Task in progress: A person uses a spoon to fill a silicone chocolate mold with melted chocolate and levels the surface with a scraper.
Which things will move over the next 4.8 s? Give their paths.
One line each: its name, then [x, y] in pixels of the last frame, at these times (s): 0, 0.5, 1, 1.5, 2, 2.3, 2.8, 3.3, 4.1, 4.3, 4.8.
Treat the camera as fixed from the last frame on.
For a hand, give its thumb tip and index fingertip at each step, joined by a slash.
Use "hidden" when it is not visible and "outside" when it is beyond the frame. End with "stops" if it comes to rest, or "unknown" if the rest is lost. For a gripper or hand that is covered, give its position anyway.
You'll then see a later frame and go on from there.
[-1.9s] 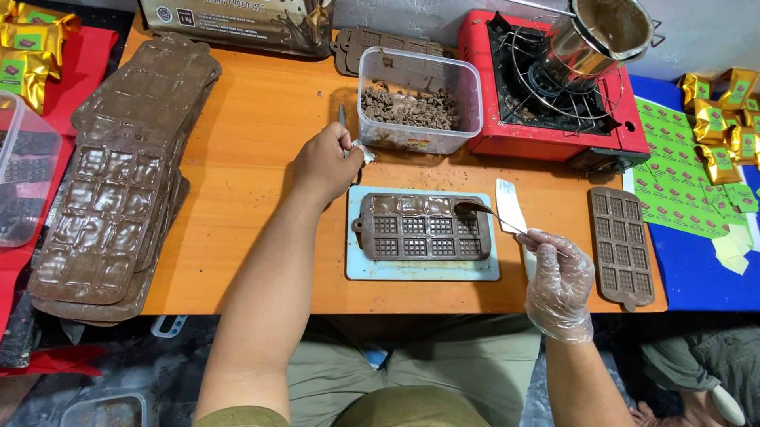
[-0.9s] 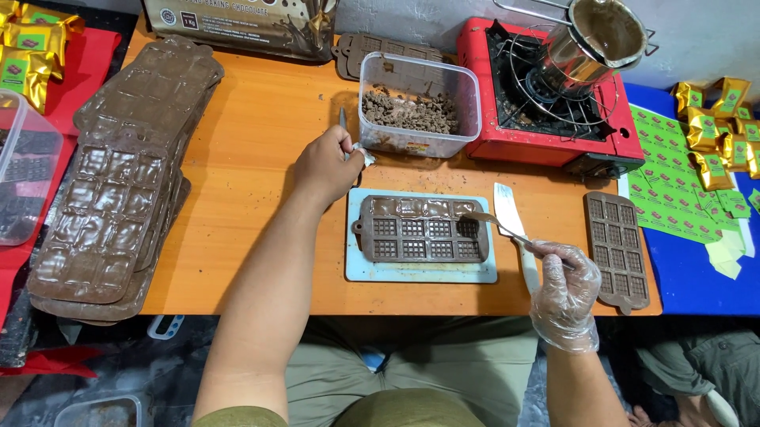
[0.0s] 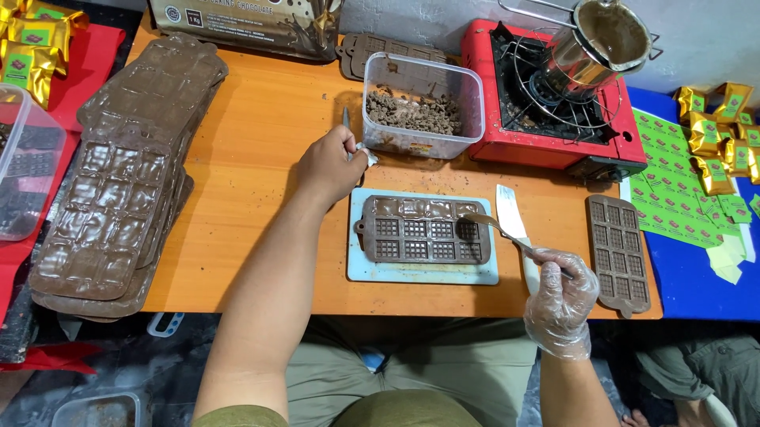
metal spoon: [499, 229] [492, 231] [510, 229] [503, 226] [509, 220] [504, 218] [485, 220] [502, 231] [486, 231] [485, 231] [501, 231]
right hand: [549, 259]/[536, 259] [542, 260]/[532, 261] [564, 263]/[553, 262] [551, 254]/[545, 254] [554, 251]/[544, 248] [547, 250]/[538, 245] [528, 250]/[518, 243] [547, 267]/[541, 256] [528, 267]/[518, 258] [529, 268]/[519, 259] [550, 267]/[541, 254]

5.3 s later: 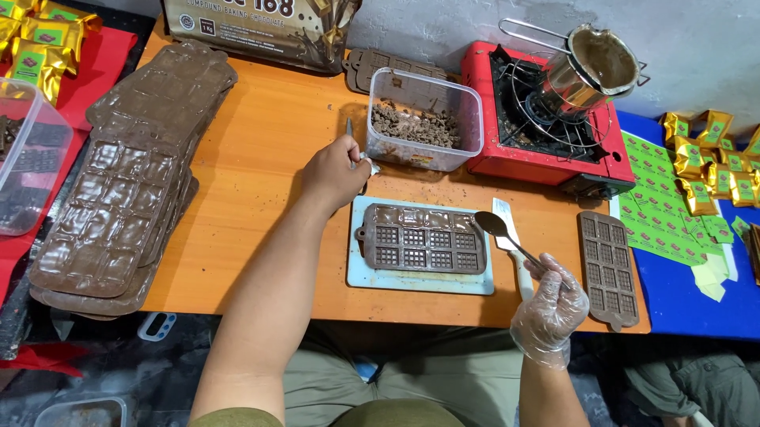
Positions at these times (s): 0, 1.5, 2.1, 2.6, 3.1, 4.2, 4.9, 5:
metal spoon: [508, 237] [499, 232] [493, 231] [523, 222] [664, 105] [626, 48] [622, 59] [625, 59]
right hand: [554, 273]/[545, 260] [535, 266]/[529, 257] [529, 263]/[521, 255] [575, 245]/[569, 238] [719, 140]/[721, 133] [678, 41]/[653, 41] [678, 62]/[669, 49] [679, 64]/[670, 51]

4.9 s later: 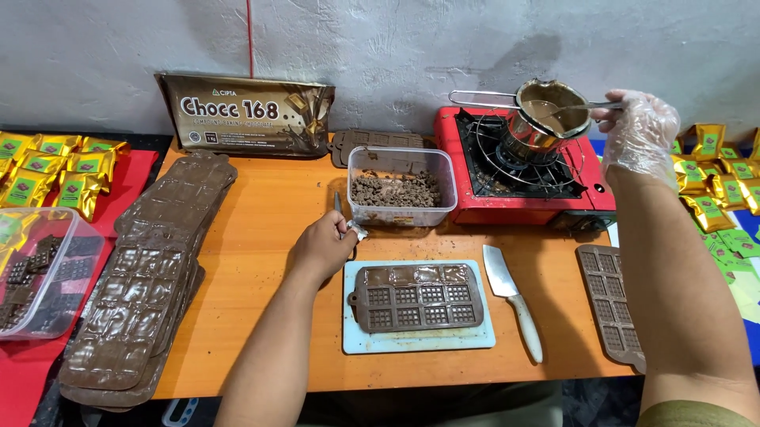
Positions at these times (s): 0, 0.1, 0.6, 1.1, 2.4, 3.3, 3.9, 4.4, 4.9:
metal spoon: [570, 108] [574, 106] [568, 111] [569, 126] [498, 287] [484, 288] [487, 286] [487, 282] [491, 281]
right hand: [622, 103]/[609, 94] [625, 104]/[613, 95] [623, 109]/[616, 106] [613, 143]/[612, 141] [565, 315]/[549, 305] [530, 319]/[521, 309] [532, 314]/[522, 306] [531, 312]/[522, 302] [535, 311]/[526, 301]

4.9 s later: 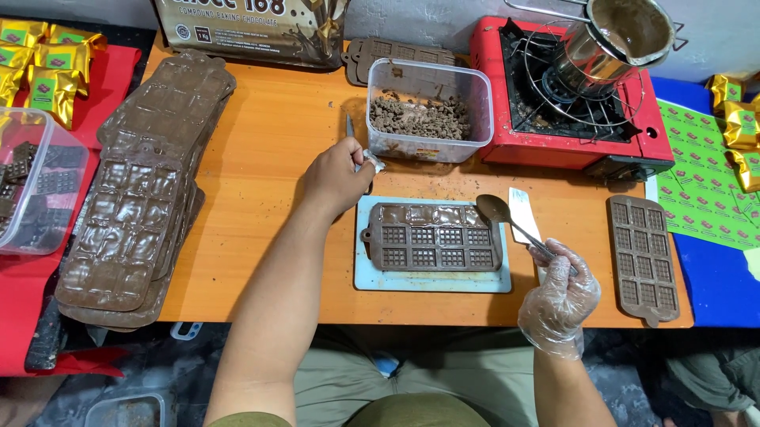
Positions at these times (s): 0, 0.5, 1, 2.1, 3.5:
metal spoon: [513, 224] [522, 225] [527, 224] [677, 93] [639, 33]
right hand: [557, 258]/[548, 247] [566, 260]/[557, 248] [581, 255]/[574, 243] [749, 121]/[750, 122] [709, 36]/[698, 17]

